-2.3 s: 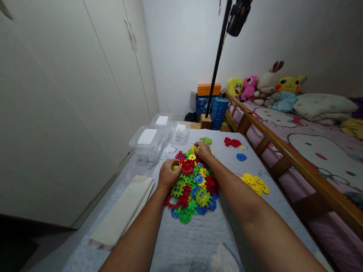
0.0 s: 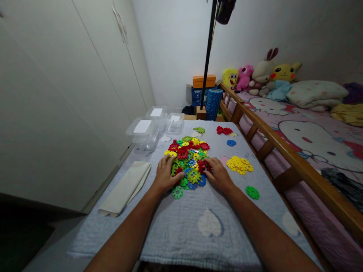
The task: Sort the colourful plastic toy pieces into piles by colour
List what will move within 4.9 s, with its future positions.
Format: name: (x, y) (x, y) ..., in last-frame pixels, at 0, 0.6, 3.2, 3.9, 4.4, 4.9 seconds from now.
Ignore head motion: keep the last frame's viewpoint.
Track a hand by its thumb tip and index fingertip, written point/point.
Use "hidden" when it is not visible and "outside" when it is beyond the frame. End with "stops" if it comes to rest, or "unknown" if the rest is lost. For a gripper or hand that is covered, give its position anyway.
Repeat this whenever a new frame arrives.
red toothed plastic piece: (203, 165) (212, 162) (225, 130) stops
left hand: (183, 173)/(177, 158) (173, 163)/(172, 158) (175, 167)/(173, 158) (174, 167)/(173, 158) (173, 166)/(172, 159) (173, 163)/(173, 158)
right hand: (205, 170)/(201, 161) (212, 162)/(212, 158) unknown

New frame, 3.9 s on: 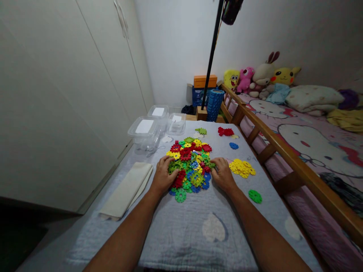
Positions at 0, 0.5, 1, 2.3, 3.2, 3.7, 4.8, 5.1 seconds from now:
lime green toothed piece: (210, 164) (213, 164) (214, 160) (205, 131) (205, 131) hidden hidden hidden
lime green toothed square: (213, 166) (213, 166) (213, 166) (213, 166) (214, 163) (206, 133) stops
right hand: (213, 169)/(208, 164) (212, 167)/(210, 163) (217, 162)/(217, 162) unknown

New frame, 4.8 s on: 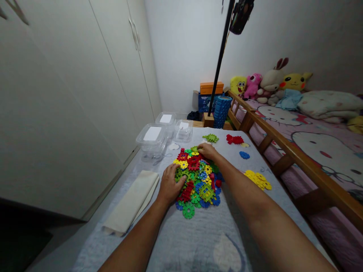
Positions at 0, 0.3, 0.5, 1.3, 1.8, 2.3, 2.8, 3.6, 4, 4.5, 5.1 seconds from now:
lime green toothed piece: (195, 149) (196, 150) (201, 143) (206, 140) stops
yellow flower-shaped disc: hidden hidden hidden hidden (211, 161) (212, 163) (259, 174) (252, 176) hidden hidden hidden
red toothed plastic piece: (215, 157) (215, 157) (215, 157) (215, 157) (215, 157) (215, 157) (215, 157) (215, 157) (215, 157) (225, 171) (237, 148)
right hand: (198, 152)/(197, 151) (201, 152)/(199, 152) (204, 146)/(202, 147) (211, 146)/(207, 145) (214, 159)/(207, 157) (216, 161)/(212, 160) (262, 171)/(260, 169) (253, 179)/(253, 176) (247, 174)/(244, 172) (227, 178)/(223, 175) (240, 155)/(235, 153)

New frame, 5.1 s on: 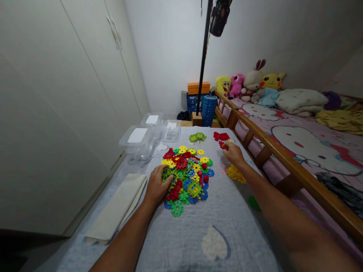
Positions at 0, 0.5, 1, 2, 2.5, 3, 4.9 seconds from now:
red toothed plastic piece: (222, 144) (222, 137) (221, 136) (223, 137) (223, 137) (223, 137) hidden
left hand: (171, 175)/(169, 168) (171, 175)/(170, 167) (171, 176)/(170, 167) (172, 175)/(171, 168) (172, 176)/(171, 168) (171, 174)/(166, 164) (189, 151)/(185, 147)
right hand: (225, 150)/(221, 149) (224, 141)/(223, 140) (223, 140)/(221, 140) (199, 157)/(195, 155) (205, 158)/(201, 156) unknown

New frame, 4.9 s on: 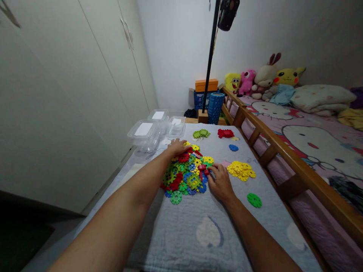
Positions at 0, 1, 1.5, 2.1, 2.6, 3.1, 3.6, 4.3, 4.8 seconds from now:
left hand: (191, 146)/(188, 143) (193, 152)/(195, 151) (192, 162)/(188, 165) (180, 184)/(172, 162) (187, 172)/(181, 156) (181, 166)/(179, 158) (182, 146)/(179, 142) (184, 190)/(185, 162) (186, 201)/(182, 167)
right hand: (209, 173)/(206, 169) (210, 174)/(207, 168) (209, 174)/(206, 169) (211, 174)/(209, 164) (204, 163)/(204, 157) (190, 166)/(187, 161) (205, 153)/(203, 148) (206, 159)/(203, 153) (204, 157)/(205, 157)

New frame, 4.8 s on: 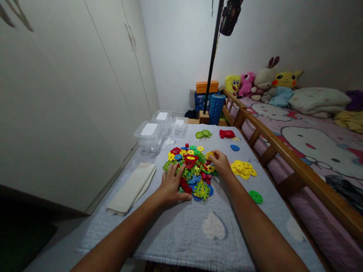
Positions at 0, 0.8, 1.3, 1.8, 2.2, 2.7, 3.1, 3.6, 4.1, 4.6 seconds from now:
yellow flower-shaped disc: (209, 156) (246, 162) (245, 165) hidden hidden hidden hidden hidden hidden hidden
green flower-shaped disc: hidden (216, 171) (216, 171) (216, 171) (213, 170) (219, 163) (254, 189) (252, 195) (253, 196) hidden
lime green perforated square: (201, 190) (201, 190) (201, 190) (201, 190) (201, 190) (201, 190) (201, 190) (201, 190) (209, 192) (215, 180)
left hand: (191, 198)/(186, 166) (179, 165)/(177, 158) stops
right hand: (208, 156)/(208, 156) (248, 161)/(247, 160) (250, 166)/(249, 166) (236, 162)/(234, 160) (208, 169)/(207, 169) (222, 162)/(220, 163) (255, 186)/(255, 187) (253, 194)/(253, 190) (213, 196)/(214, 187) (220, 181)/(217, 182)

